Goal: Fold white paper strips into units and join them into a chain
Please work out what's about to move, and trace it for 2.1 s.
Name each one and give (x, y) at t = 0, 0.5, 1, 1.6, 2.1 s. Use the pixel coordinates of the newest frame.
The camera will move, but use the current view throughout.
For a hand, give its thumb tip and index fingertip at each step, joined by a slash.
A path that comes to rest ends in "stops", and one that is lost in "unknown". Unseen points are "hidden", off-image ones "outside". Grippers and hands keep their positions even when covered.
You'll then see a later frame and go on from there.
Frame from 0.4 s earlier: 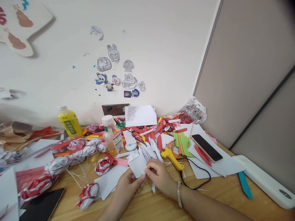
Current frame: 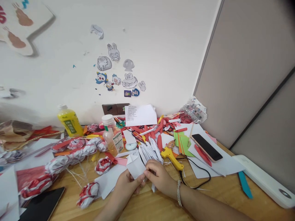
left hand: (146, 173)/(142, 177) (145, 170)/(142, 179) (134, 164)/(135, 169) (136, 166)/(136, 161) (134, 167)/(136, 166)
right hand: (145, 171)/(149, 177) (145, 174)/(148, 176) (151, 171)/(152, 172) (148, 164)/(145, 160) (150, 165)/(146, 167)

